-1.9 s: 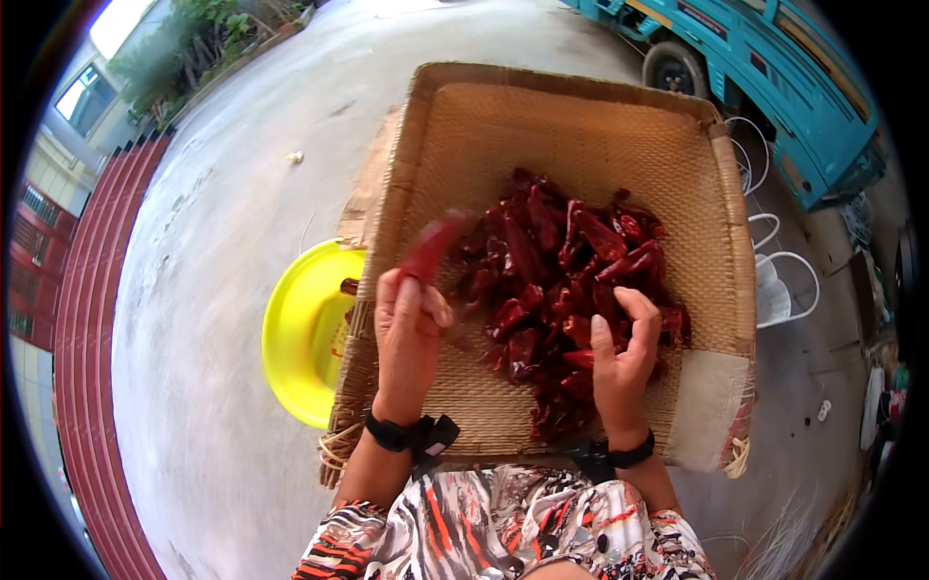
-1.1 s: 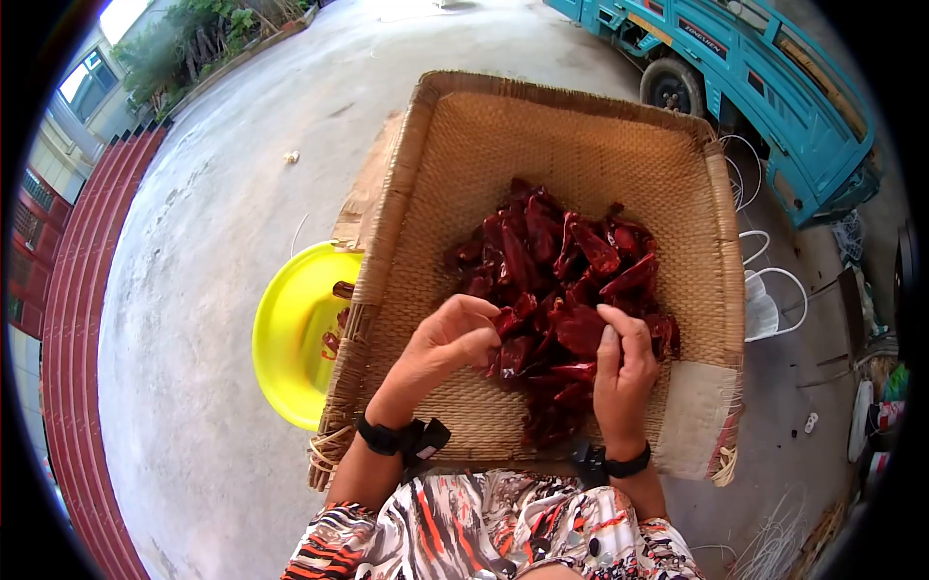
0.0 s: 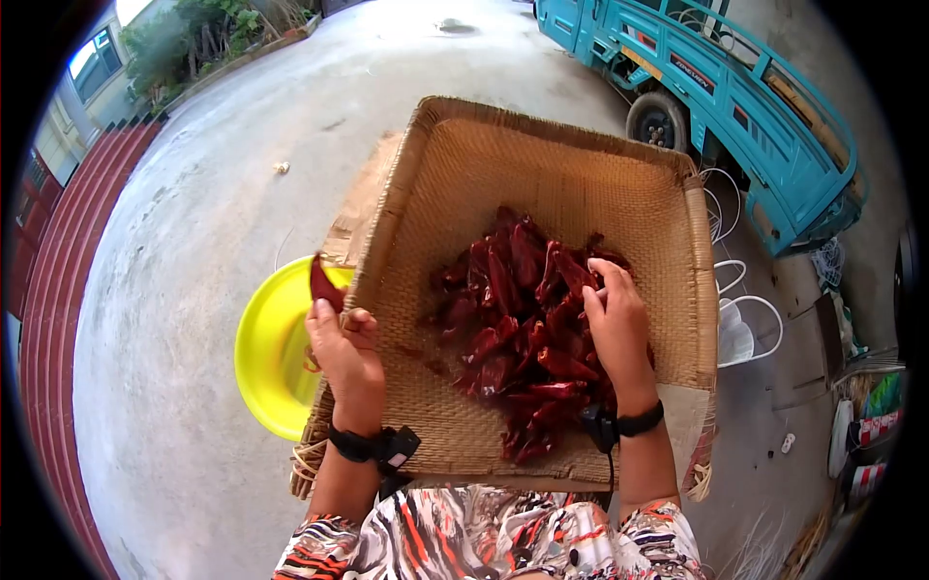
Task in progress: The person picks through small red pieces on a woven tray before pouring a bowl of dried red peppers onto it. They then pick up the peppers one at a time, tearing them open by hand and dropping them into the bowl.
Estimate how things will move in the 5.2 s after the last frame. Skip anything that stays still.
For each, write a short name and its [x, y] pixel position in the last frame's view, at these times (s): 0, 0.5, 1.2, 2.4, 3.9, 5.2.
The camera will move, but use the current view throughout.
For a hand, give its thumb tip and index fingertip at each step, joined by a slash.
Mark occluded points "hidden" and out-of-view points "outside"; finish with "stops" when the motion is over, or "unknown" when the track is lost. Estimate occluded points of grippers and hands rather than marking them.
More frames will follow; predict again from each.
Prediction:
dried red pepper: [586, 302] [562, 304] [418, 290] hidden hidden hidden
left hand: [322, 302]/[330, 291] [453, 334]/[458, 319] [402, 303]/[423, 311] [476, 375]/[482, 370] [441, 324]/[449, 317] [432, 323]/[436, 305]
right hand: [586, 293]/[595, 263] [557, 301]/[556, 297] [578, 311]/[585, 289] [513, 343]/[512, 335] [512, 365]/[503, 340] [497, 298]/[505, 259]

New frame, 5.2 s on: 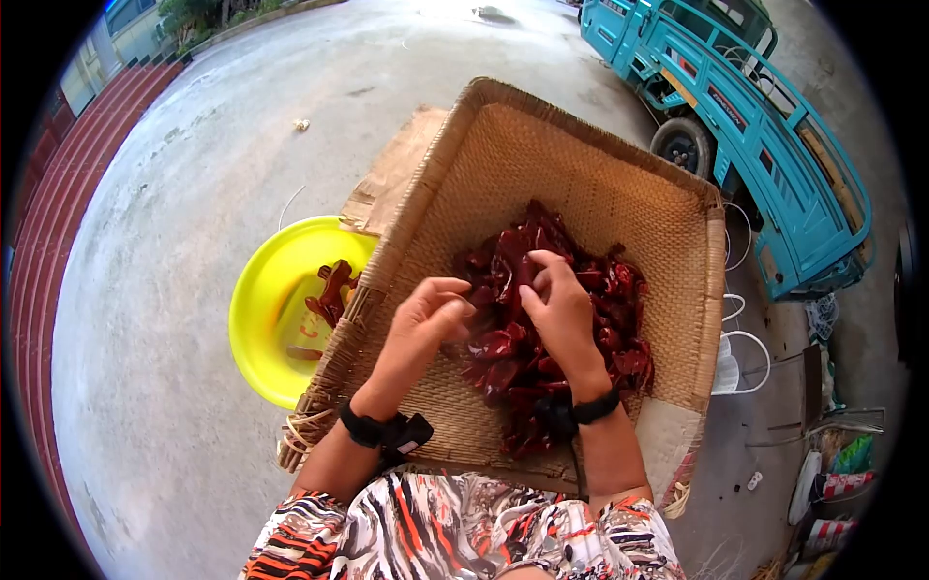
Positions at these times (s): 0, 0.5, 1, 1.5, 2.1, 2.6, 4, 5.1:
dried red pepper: [524, 274] [519, 319] [422, 251] [302, 313] stops
dried red pepper: hidden hidden [564, 366] [558, 357] [514, 383] [426, 247] hidden hidden
left hand: [462, 305]/[465, 287] [493, 335]/[494, 338] [410, 274]/[419, 276] [484, 321]/[486, 308] [513, 363]/[518, 376] [386, 274]/[403, 274] [485, 328]/[489, 321] [511, 359]/[516, 334]
right hand: [525, 290]/[539, 253] [542, 312]/[553, 295] [584, 335]/[590, 317] [577, 367]/[581, 355] [531, 383]/[531, 375] [559, 343]/[569, 322] [556, 350]/[565, 328] [617, 356]/[618, 343]

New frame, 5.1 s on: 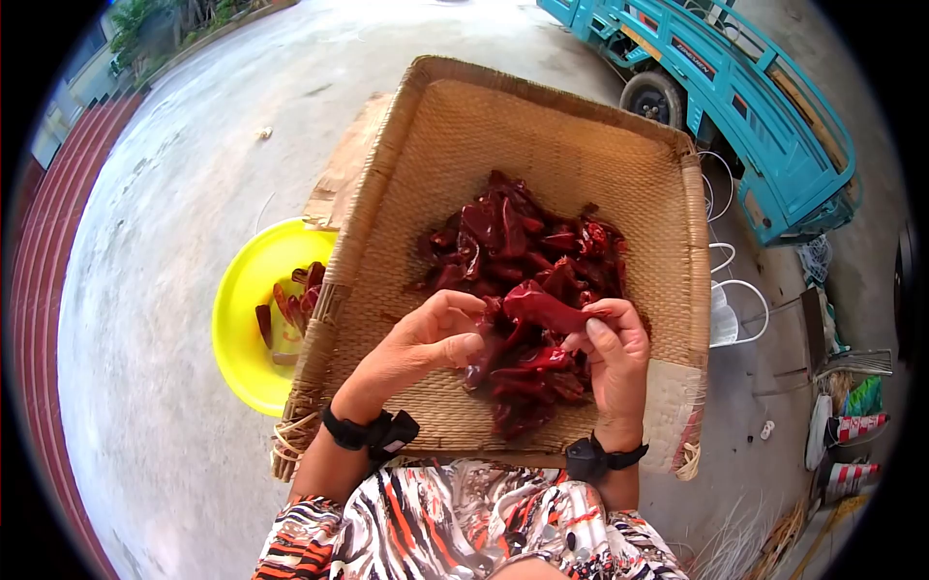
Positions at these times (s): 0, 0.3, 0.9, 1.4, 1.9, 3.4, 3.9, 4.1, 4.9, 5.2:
dried red pepper: [546, 307] [509, 331] [441, 246] hidden hidden hidden hidden hidden hidden hidden
dried red pepper: hidden hidden hidden hidden hidden [560, 293] [497, 331] [495, 337] hidden hidden
left hand: [477, 338]/[484, 310] [473, 335]/[481, 323] [406, 282]/[413, 274] [350, 267]/[350, 257] [474, 331]/[480, 312] [399, 277]/[407, 267] [475, 356]/[485, 350] [475, 360]/[488, 348] [298, 269]/[309, 253] [384, 273]/[390, 263]
right hand: [595, 321]/[594, 306] [559, 326]/[556, 312] [608, 305]/[610, 293] [600, 313]/[603, 289] [527, 331]/[530, 309] [569, 291]/[581, 285] [513, 325]/[517, 312] [511, 326]/[513, 313] [629, 332]/[645, 318] [615, 332]/[626, 320]

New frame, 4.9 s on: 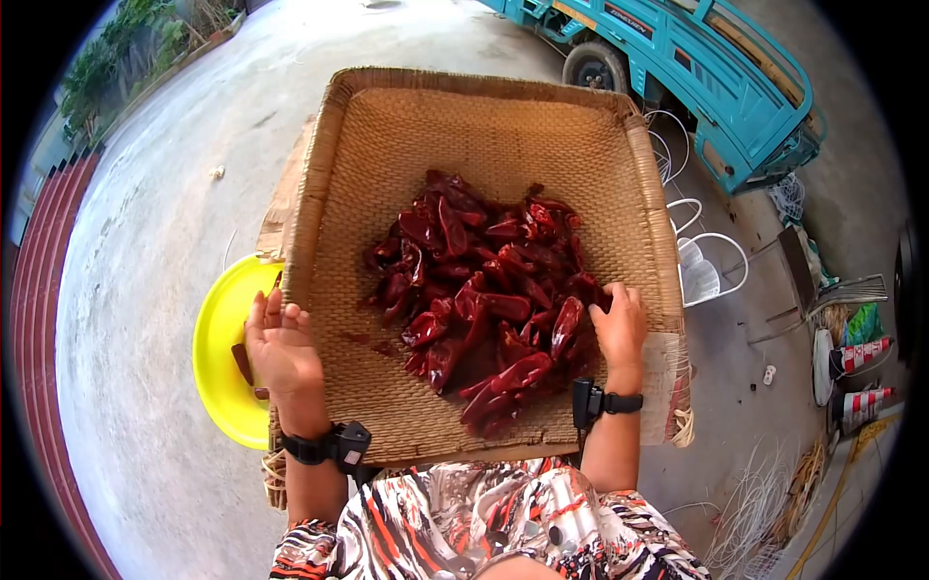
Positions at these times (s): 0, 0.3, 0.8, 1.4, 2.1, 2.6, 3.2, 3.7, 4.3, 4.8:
dried red pepper: hidden [591, 307] [514, 313] [442, 349] hidden hidden hidden hidden hidden hidden
thin dried red pepper piece: hidden hidden hidden hidden [458, 356] [433, 358] [232, 289] hidden hidden hidden
small dried red pepper piece: hidden hidden hidden hidden hidden hidden hidden hidden [404, 325] [372, 301]
left hand: [251, 306]/[260, 289] [325, 297]/[330, 285] [419, 338]/[425, 327] [424, 352]/[427, 356] [309, 294]/[320, 279] [421, 355]/[429, 356] [228, 314]/[240, 297] [321, 295]/[329, 284] [400, 338]/[399, 328] [343, 303]/[342, 303]
right hand: [595, 307]/[609, 290] [579, 311]/[589, 297] [520, 319]/[525, 306] [460, 340]/[459, 327] [470, 360]/[467, 347] [444, 366]/[445, 354] [426, 357]/[420, 348] [398, 359]/[394, 353] [408, 334]/[411, 314] [457, 319]/[453, 297]

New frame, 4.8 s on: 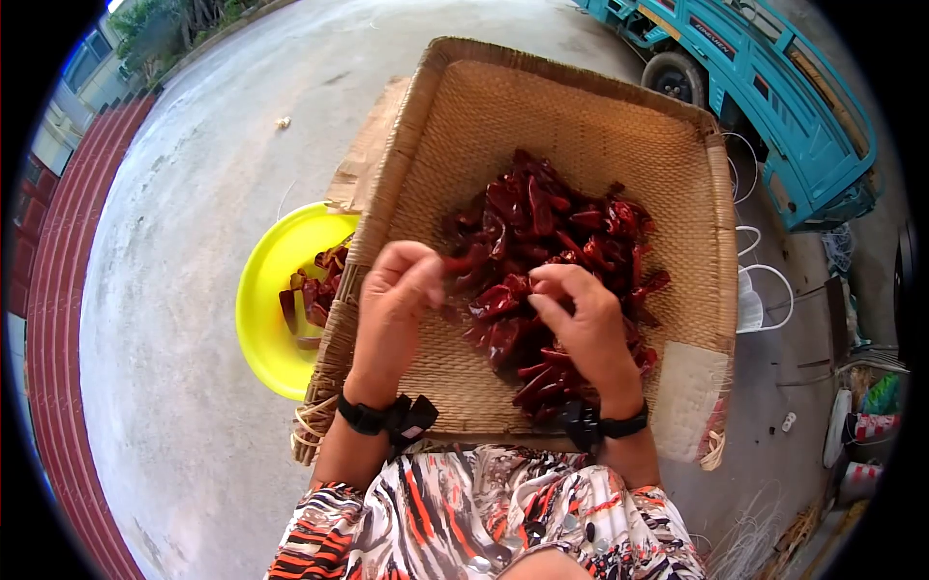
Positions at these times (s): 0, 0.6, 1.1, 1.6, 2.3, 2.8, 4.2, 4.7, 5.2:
dried red pepper: hidden [582, 334] [549, 333] [477, 237] hidden hidden hidden hidden hidden
dried red pepper: hidden hidden hidden hidden [649, 293] [544, 344] hidden hidden hidden
dried red pepper: hidden hidden hidden hidden hidden hidden [635, 314] [556, 328] [386, 219]
left hand: [430, 261]/[429, 261] [373, 249]/[366, 227] [531, 341]/[535, 315] [437, 250]/[452, 247] [351, 241]/[354, 225] [534, 348]/[535, 339] [470, 284]/[477, 263] [526, 351]/[527, 345] [402, 246]/[405, 234]
right hand: [539, 298]/[541, 275] [601, 338]/[598, 321] [560, 349]/[563, 327] [645, 297]/[661, 277] [647, 305]/[657, 294] [551, 359]/[557, 334] [636, 317]/[646, 307] [559, 334]/[559, 324] [655, 337]/[660, 320]

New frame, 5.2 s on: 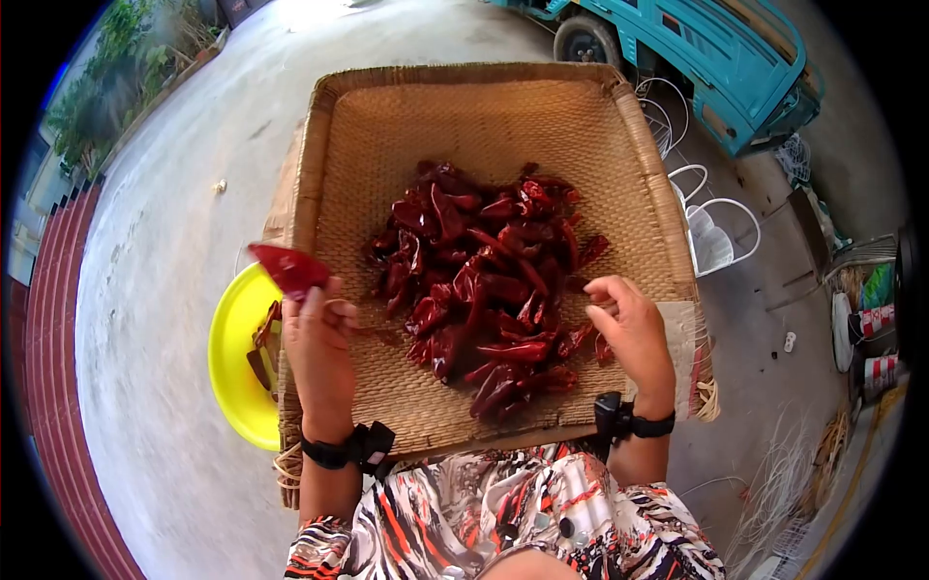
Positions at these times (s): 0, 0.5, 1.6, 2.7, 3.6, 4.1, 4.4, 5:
dried red pepper: [604, 348] [607, 344] [440, 332] hidden hidden hidden hidden hidden
dried red pepper: [575, 341] [575, 341] [575, 341] [568, 329] [435, 337] [222, 324] hidden hidden
dried red pepper: [515, 351] [515, 351] [515, 351] [515, 351] [515, 351] [515, 351] [505, 345] [471, 331]
left hand: [311, 290]/[314, 278] [238, 315]/[249, 294] [433, 352]/[437, 339] [355, 306]/[360, 292] [408, 335]/[417, 330] [217, 322]/[242, 292] [327, 299]/[330, 282] [452, 371]/[445, 358]
right hand: [595, 309]/[596, 290] [613, 342]/[613, 320] [450, 320]/[452, 313] [587, 334]/[587, 319] [468, 349]/[468, 321] [545, 342]/[545, 317] [522, 357]/[520, 341] [469, 359]/[463, 336]

